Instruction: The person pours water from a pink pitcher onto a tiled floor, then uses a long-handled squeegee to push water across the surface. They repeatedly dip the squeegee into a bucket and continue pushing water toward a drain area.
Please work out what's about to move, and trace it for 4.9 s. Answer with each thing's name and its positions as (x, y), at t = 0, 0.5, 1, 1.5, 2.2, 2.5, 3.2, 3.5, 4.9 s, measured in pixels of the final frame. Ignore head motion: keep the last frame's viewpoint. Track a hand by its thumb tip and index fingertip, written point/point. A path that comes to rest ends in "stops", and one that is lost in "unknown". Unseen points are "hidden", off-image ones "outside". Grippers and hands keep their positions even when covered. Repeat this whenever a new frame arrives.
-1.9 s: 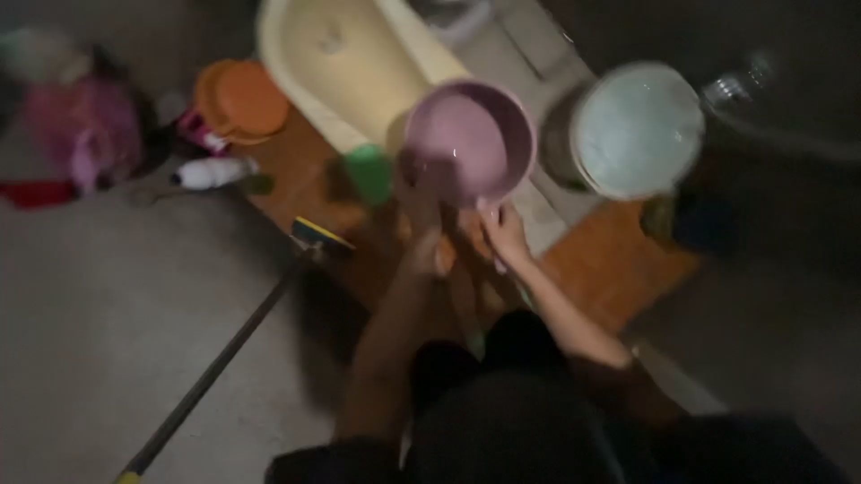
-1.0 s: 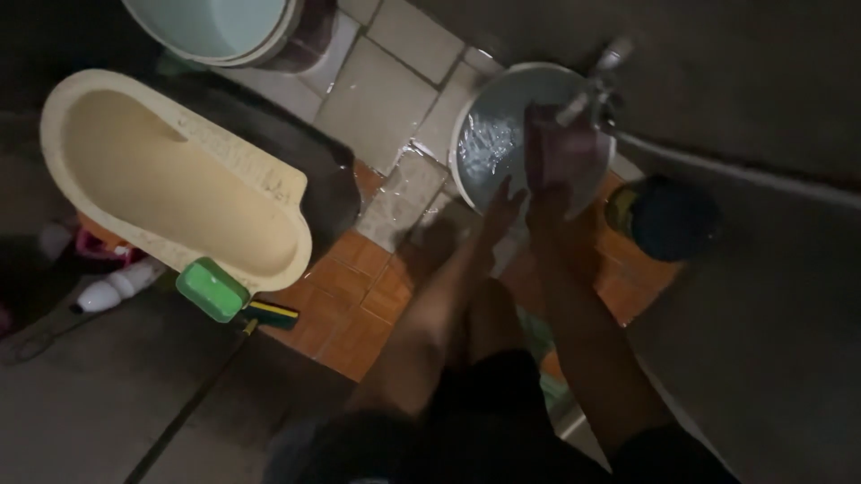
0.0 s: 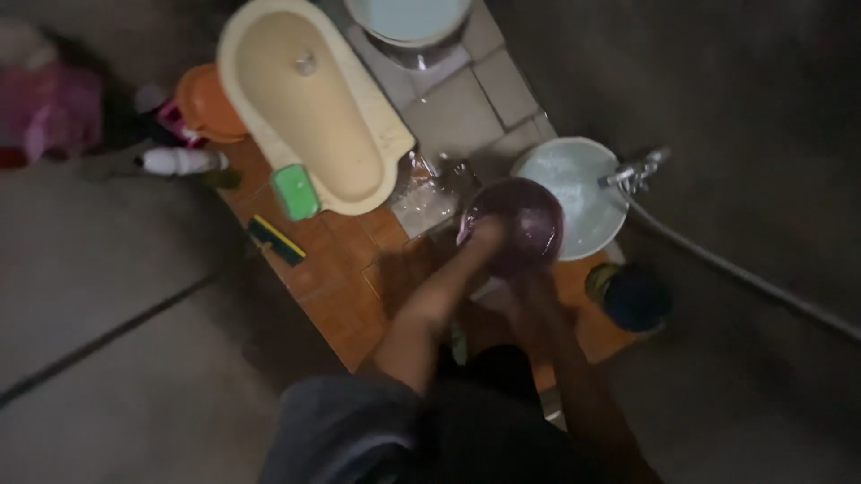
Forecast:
pink plastic water dipper: (514, 229) (435, 164) (332, 18) (394, 87) (429, 59) (366, 125) (307, 188) (296, 149) (404, 88)
long-handled squeegee brush with yellow grip: (114, 333) (114, 333) (114, 333) (114, 333) (114, 333) (231, 154) (223, 169) (144, 112) (138, 56)
left hand: (519, 234)/(515, 222) (447, 186)/(422, 161) (341, 64)/(337, 52) (378, 128)/(342, 114) (383, 82)/(372, 78) (255, 141)/(237, 152) (227, 186)/(229, 195) (133, 117)/(132, 121) outside
right hand: (520, 265)/(517, 264) (468, 197)/(478, 211) (393, 98)/(404, 100) (454, 157)/(454, 154) (465, 144)/(468, 142) (414, 189)/(416, 180) (360, 242)/(363, 237) (347, 208)/(352, 206) (409, 142)/(408, 151)

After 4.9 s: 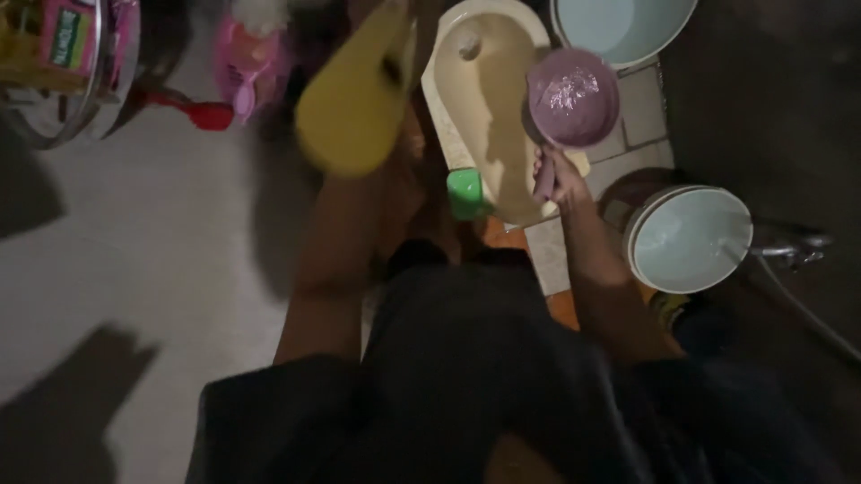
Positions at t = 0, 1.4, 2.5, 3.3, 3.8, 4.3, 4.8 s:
pink plastic water dipper: (572, 100) (578, 136) (549, 136) stops
long-handled squeegee brush with yellow grip: (383, 47) (362, 31) hidden outside outside outside outside
right hand: (543, 144)/(540, 151) (549, 186)/(590, 181) unknown

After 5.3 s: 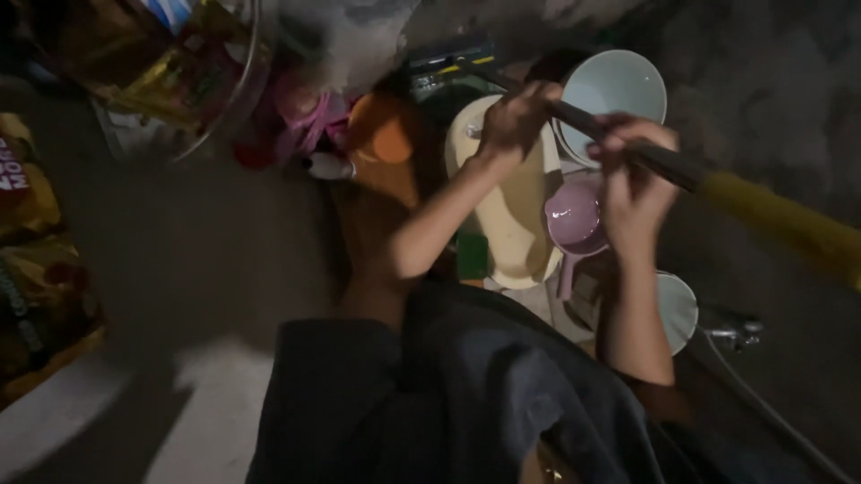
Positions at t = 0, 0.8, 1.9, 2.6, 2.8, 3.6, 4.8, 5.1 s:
long-handled squeegee brush with yellow grip: (589, 124) (634, 139) (619, 145) (558, 120) (558, 133) (571, 131) (568, 150) (525, 129)
left hand: (549, 84)/(558, 84) (574, 115)/(605, 94) (557, 100)/(577, 88) (522, 91)/(530, 91) (518, 94)/(531, 99) (559, 102)/(569, 111) (549, 130)/(555, 137) (518, 107)/(523, 117)
right hand: (605, 133)/(618, 129) (695, 187)/(722, 180) (658, 179)/(686, 175) (571, 128)/(577, 123) (569, 139)/(577, 135) (592, 151)/(610, 148) (588, 187)/(605, 185) (536, 151)/(545, 144)

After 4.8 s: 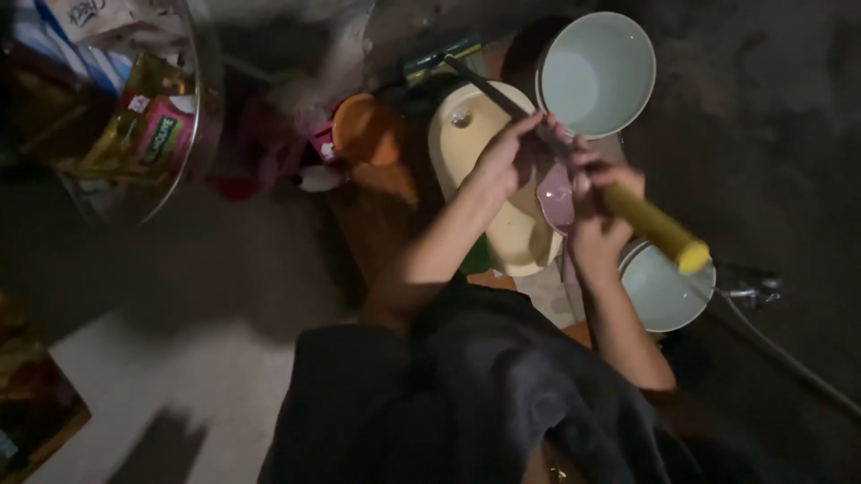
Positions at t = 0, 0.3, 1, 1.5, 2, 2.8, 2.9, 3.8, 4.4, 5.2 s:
long-handled squeegee brush with yellow grip: (554, 140) (509, 122) (515, 109) (498, 128) (509, 133) (499, 133) (510, 122) (510, 107) (493, 113) (504, 124)
left hand: (535, 118)/(541, 125) (501, 98)/(507, 108) (512, 83)/(515, 89) (486, 103)/(490, 106) (497, 113)/(499, 119) (483, 104)/(487, 110) (499, 98)/(503, 105) (506, 84)/(507, 92) (485, 91)/(490, 91) (497, 94)/(501, 96)
right hand: (575, 180)/(592, 177) (520, 145)/(528, 138) (514, 131)/(520, 122) (508, 146)/(514, 140) (519, 170)/(526, 164) (506, 152)/(514, 145) (523, 145)/(535, 138) (520, 137)/(524, 124) (506, 135)/(514, 125) (521, 145)/(529, 139)

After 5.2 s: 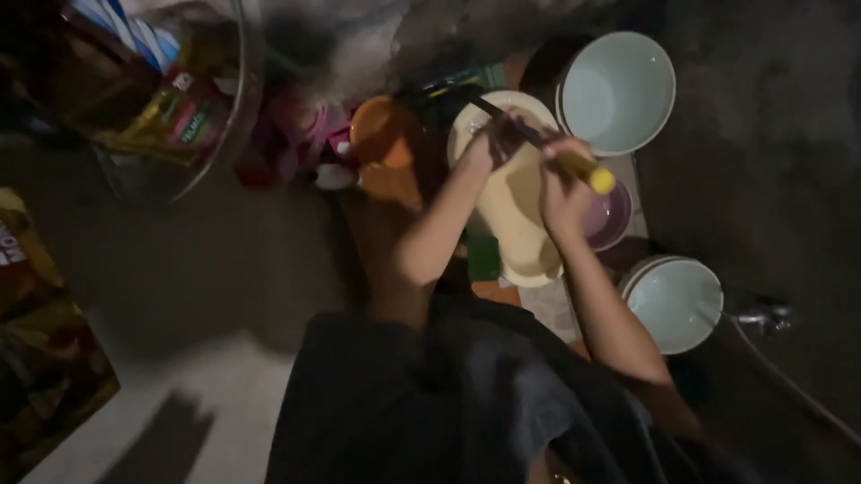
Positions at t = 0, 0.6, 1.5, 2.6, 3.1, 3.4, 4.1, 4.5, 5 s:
pink plastic water dipper: (604, 214) (604, 214) (604, 214) (604, 214) (604, 214) (586, 204) (556, 109) (561, 117) (564, 84)
long-handled squeegee brush with yellow grip: (525, 132) (526, 120) (554, 130) (574, 145) (480, 183) (470, 207) (462, 207) (449, 216) (453, 210)
left hand: (517, 102)/(521, 104) (525, 98)/(526, 105) (540, 108)/(540, 112) (529, 109)/(544, 120) (492, 135)/(491, 144) (482, 162)/(481, 163) (470, 156)/(473, 163) (455, 170)/(454, 169) (468, 150)/(468, 161)
right hand: (545, 152)/(553, 147) (538, 142)/(546, 131) (596, 157)/(620, 149) (566, 153)/(574, 145) (548, 199)/(566, 177) (557, 219)/(602, 222) (531, 142)/(570, 118) (557, 147)/(565, 147) (552, 108)/(569, 100)

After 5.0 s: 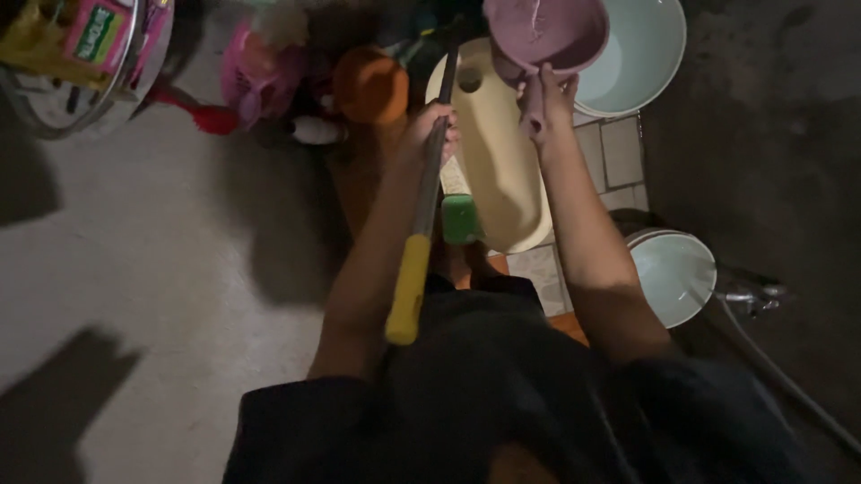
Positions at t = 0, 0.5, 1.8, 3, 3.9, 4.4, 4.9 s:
pink plastic water dipper: (546, 32) (550, 160) (567, 144) (639, 303) (692, 311) (673, 296) (671, 293)
long-handled squeegee brush with yellow grip: (430, 172) (440, 163) (436, 213) (495, 291) (521, 240) (530, 240) (612, 161)
left hand: (449, 107)/(448, 119) (473, 111)/(471, 123) (467, 165)/(468, 170) (542, 257)/(542, 261) (528, 248)/(525, 234) (538, 239)/(535, 237) (616, 188)/(626, 159)
right hand: (547, 66)/(567, 59) (540, 141)/(534, 141) (541, 156)/(541, 150) (597, 280)/(595, 272) (612, 298)/(610, 290) (606, 284)/(603, 280) (612, 282)/(607, 280)

